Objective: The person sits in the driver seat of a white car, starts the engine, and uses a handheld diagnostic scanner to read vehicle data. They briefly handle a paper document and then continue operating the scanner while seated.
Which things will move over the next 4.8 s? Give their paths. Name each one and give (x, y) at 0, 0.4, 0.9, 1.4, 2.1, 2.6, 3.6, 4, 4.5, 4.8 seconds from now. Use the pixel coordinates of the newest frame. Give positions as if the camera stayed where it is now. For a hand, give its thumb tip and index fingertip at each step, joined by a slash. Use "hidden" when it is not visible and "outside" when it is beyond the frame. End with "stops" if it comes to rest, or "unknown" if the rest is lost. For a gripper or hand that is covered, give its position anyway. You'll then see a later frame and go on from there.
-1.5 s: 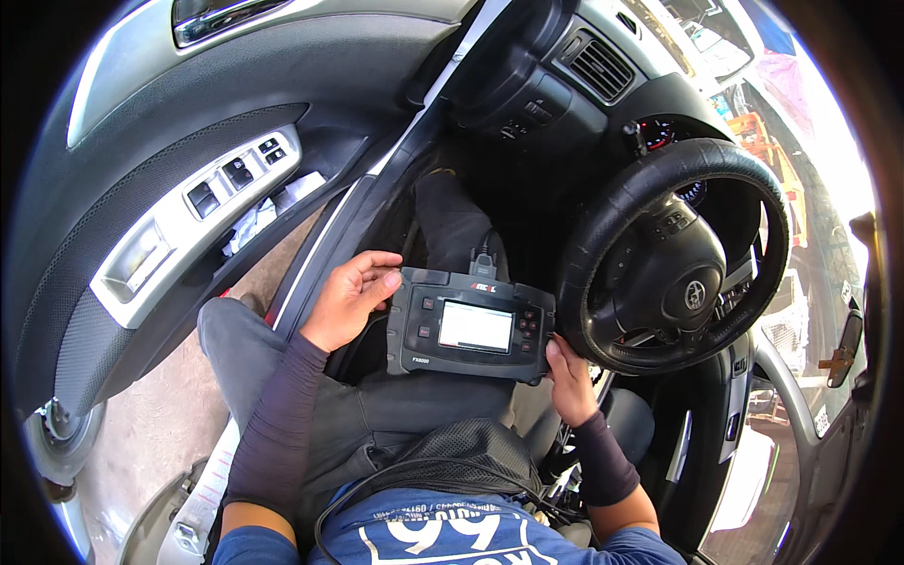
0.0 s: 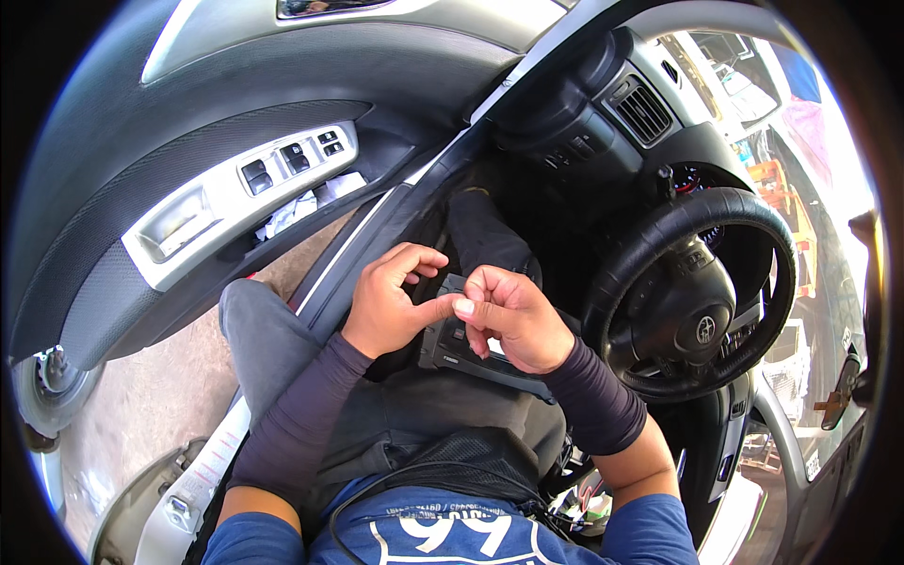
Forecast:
black handheld diagnostic scanner: (473, 349) (473, 349) (473, 349) (473, 349) (473, 349) (499, 336) (483, 227) (521, 228) (550, 242) (511, 324)
white car's driver door: (226, 102) (226, 102) (226, 102) (226, 102) (226, 102) (228, 99) (245, 74) (220, 71) (233, 64) (251, 65)
left hand: (461, 302)/(442, 262) (452, 282)/(439, 254) (416, 240)/(410, 234) (417, 243)/(407, 234) (353, 203)/(374, 216) unknown
right hand: (460, 301)/(479, 307) (504, 264)/(502, 275) (499, 195)/(463, 234) (426, 229)/(422, 242) (575, 387)/(556, 401) (556, 346)/(551, 328) (563, 250)/(536, 252) (587, 266)/(561, 257) (597, 329)/(566, 305) (544, 392)/(519, 368)

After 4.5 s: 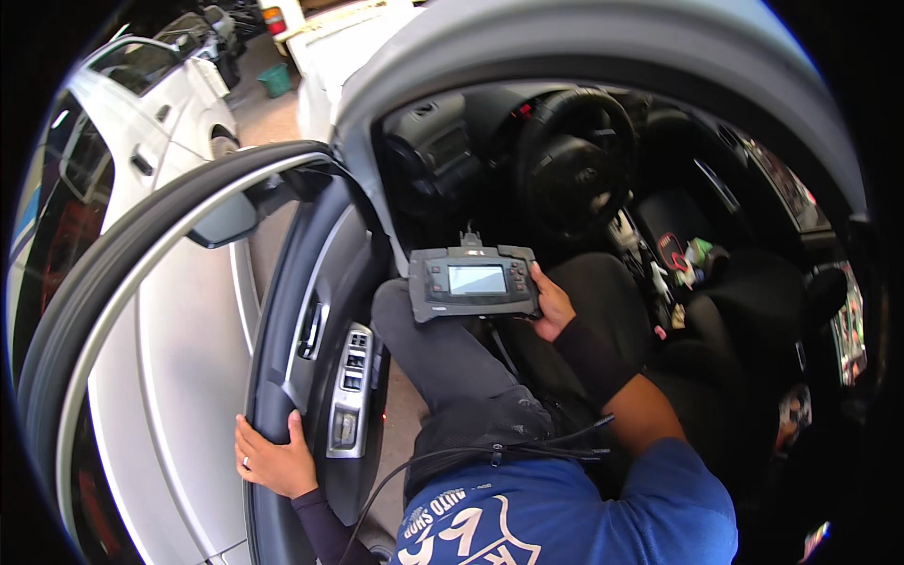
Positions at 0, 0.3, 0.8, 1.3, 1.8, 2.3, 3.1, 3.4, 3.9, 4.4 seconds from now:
black handheld diagnostic scanner: (475, 281) (506, 306) (564, 320) (554, 328) stops
white car's driver door: (308, 374) (313, 368) (318, 367) (318, 367) (325, 396) (309, 352) (363, 391) (426, 404) (455, 423) (455, 423)
left hand: (289, 416)/(237, 418) (288, 422)/(235, 418) (289, 431)/(238, 422) (305, 471)/(264, 443) (299, 537)/(270, 524) (295, 533)/(276, 527) (367, 547)/(328, 538) outside/(426, 556) outside unknown
right hand: (537, 265)/(514, 273) (559, 301)/(538, 305) (605, 333)/(595, 329) (570, 358)/(580, 368) (437, 393)/(442, 398) outside outside outside outside (337, 538)/(343, 519)

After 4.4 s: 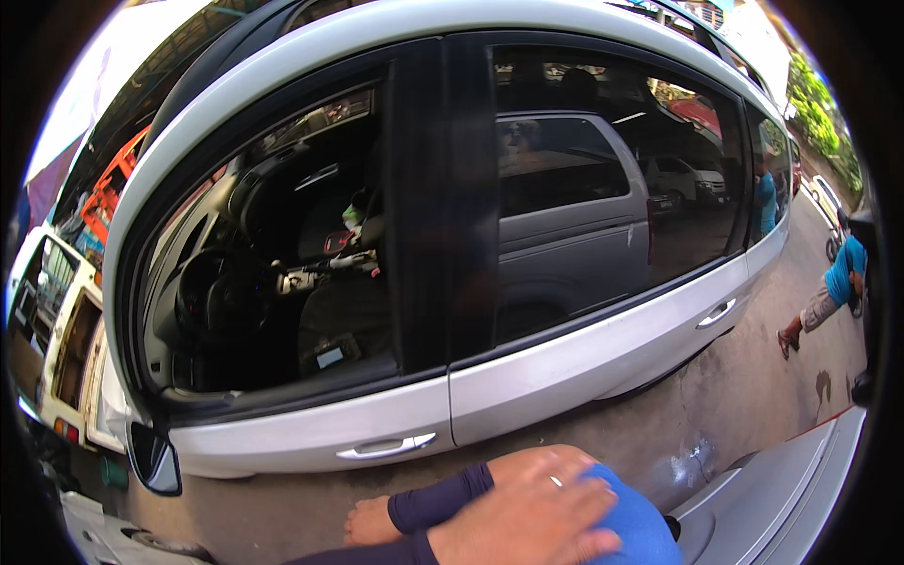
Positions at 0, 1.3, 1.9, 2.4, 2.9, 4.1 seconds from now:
left hand: (624, 561)/(633, 503) (326, 418)/(358, 405) (306, 372)/(304, 362) (314, 359)/(316, 358) (309, 368)/(307, 359) (313, 372)/(319, 357)
right hand: (372, 554)/(357, 541) (411, 445)/(404, 432) (333, 236)/(325, 247) (354, 252)/(351, 263) (337, 261)/(350, 264) (354, 312)/(358, 305)

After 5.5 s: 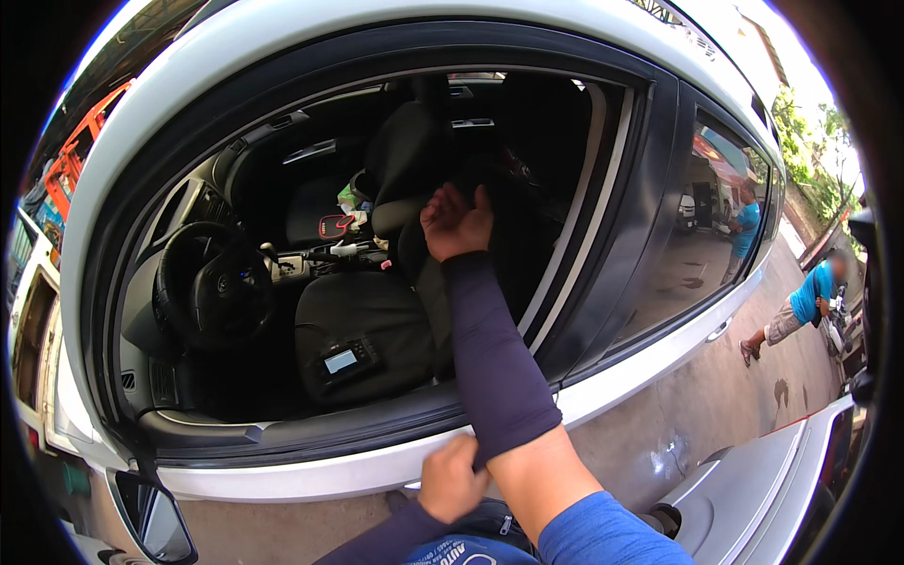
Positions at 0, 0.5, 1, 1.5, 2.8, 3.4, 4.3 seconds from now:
left hand: (493, 454)/(482, 446) (501, 429)/(481, 405) (505, 416)/(505, 413) (510, 386)/(504, 388) (446, 343)/(440, 337) (334, 286)/(331, 290) (264, 300)/(262, 304)
right hand: (482, 189)/(447, 188) (376, 242)/(381, 249) (410, 313)/(416, 298) (393, 328)/(395, 320) (394, 259)/(385, 277) (355, 276)/(368, 279) (353, 284)/(367, 278)

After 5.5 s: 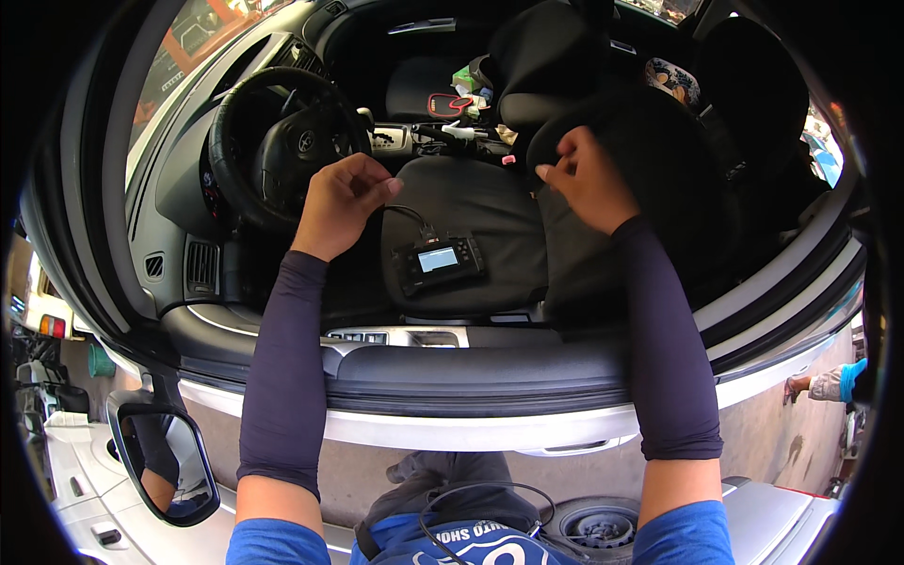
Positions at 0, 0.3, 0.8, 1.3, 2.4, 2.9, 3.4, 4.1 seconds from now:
left hand: (395, 185)/(384, 185) (395, 179)/(382, 183) (490, 138)/(489, 143) (495, 133)/(512, 153) (495, 139)/(514, 148) (452, 149)/(456, 136) (419, 135)/(436, 131) (372, 117)/(418, 123)
right hand: (542, 167)/(563, 158) (545, 165)/(568, 171) (510, 194)/(509, 147) (491, 215)/(479, 156) (502, 212)/(487, 168) (466, 213)/(464, 177) (449, 184)/(451, 146) (505, 169)/(511, 167)

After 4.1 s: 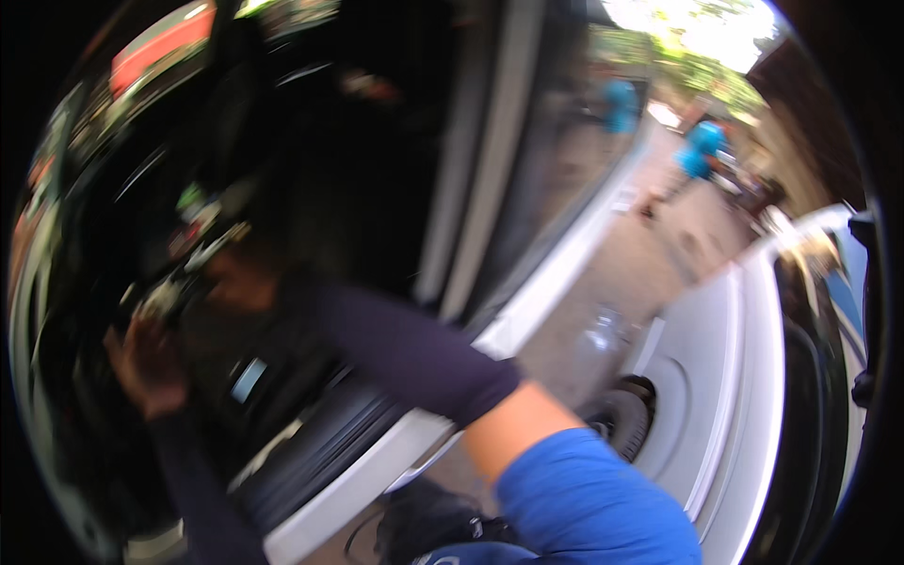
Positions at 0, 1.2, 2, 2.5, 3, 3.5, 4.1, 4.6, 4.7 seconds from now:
left hand: (113, 328)/(141, 308) (130, 331)/(153, 314) (111, 339)/(123, 338) (108, 334)/(118, 334) (254, 348)/(238, 341) (221, 328)/(212, 336) (207, 358)/(196, 377) (220, 383)/(223, 406) (218, 386)/(223, 406)
right hand: (210, 296)/(217, 288) (201, 324)/(198, 310) (227, 243)/(232, 223) (234, 242)/(244, 230) (224, 253)/(248, 246) (218, 259)/(240, 247) (223, 258)/(250, 238) (235, 292)/(249, 265) (236, 293)/(249, 266)

